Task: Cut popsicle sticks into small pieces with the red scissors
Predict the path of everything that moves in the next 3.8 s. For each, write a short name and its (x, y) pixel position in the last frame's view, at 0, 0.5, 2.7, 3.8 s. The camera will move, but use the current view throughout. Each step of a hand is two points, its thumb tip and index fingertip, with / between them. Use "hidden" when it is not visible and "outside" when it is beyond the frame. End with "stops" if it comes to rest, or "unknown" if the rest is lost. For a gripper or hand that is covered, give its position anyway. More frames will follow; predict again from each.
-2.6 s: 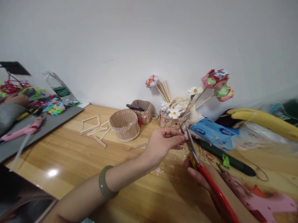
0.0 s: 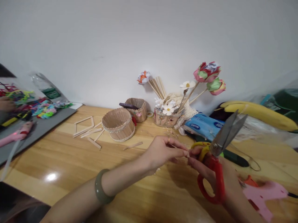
red and yellow scissors: (215, 154) (218, 156) (194, 160) hidden
small popsicle stick piece: (189, 154) (189, 153) (177, 131) (177, 131)
left hand: (191, 154)/(189, 152) (190, 153)/(188, 151) (177, 131)/(176, 133) (178, 131)/(175, 133)
right hand: (188, 154)/(192, 156) (190, 156)/(195, 160) (181, 170)/(188, 173) unknown

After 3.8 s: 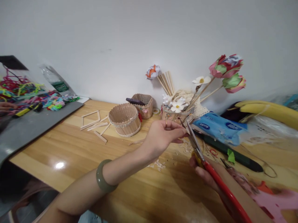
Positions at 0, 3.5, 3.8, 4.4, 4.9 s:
red and yellow scissors: hidden (205, 163) (205, 162) (225, 161) (223, 162)
small popsicle stick piece: (188, 130) (191, 136) (189, 136) (195, 164) (193, 163)
left hand: (189, 129)/(186, 132) (192, 136)/(190, 138) (192, 136)/(190, 138) (194, 167)/(192, 168) (190, 165)/(190, 167)

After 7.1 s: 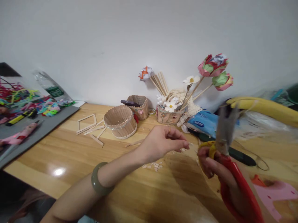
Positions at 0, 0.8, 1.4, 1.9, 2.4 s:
red and yellow scissors: (222, 155) (197, 160) stops
small popsicle stick piece: (190, 145) (182, 133) stops
left hand: (190, 144)/(188, 145) (182, 133)/(182, 134) stops
right hand: (201, 154)/(203, 164) (194, 166)/(200, 174) (185, 166)/(197, 175) (188, 165)/(202, 180) (181, 162)/(194, 172)

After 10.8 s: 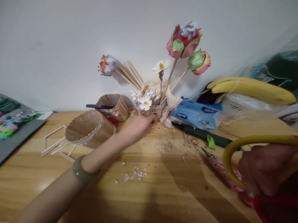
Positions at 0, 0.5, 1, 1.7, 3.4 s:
red and yellow scissors: hidden outside hidden hidden (235, 139)
left hand: (152, 124)/(154, 123) (169, 138)/(175, 139) (176, 145)/(175, 148) (184, 146)/(184, 148) (173, 160)/(174, 161)

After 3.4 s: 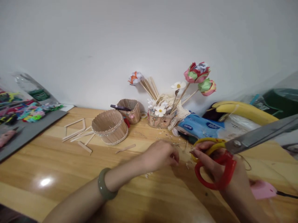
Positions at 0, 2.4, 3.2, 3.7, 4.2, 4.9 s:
red and yellow scissors: (230, 149) (248, 157) (234, 155) (229, 152) (232, 148) (233, 150)
small popsicle stick piece: hidden (197, 151) (189, 148) stops
left hand: (177, 164)/(178, 165) (197, 149)/(198, 149) (189, 148)/(189, 150) (190, 148)/(189, 148) (191, 149)/(189, 150) (190, 150)/(188, 151)
right hand: (191, 148)/(199, 148) (202, 150)/(205, 148) (191, 149)/(196, 147) stops

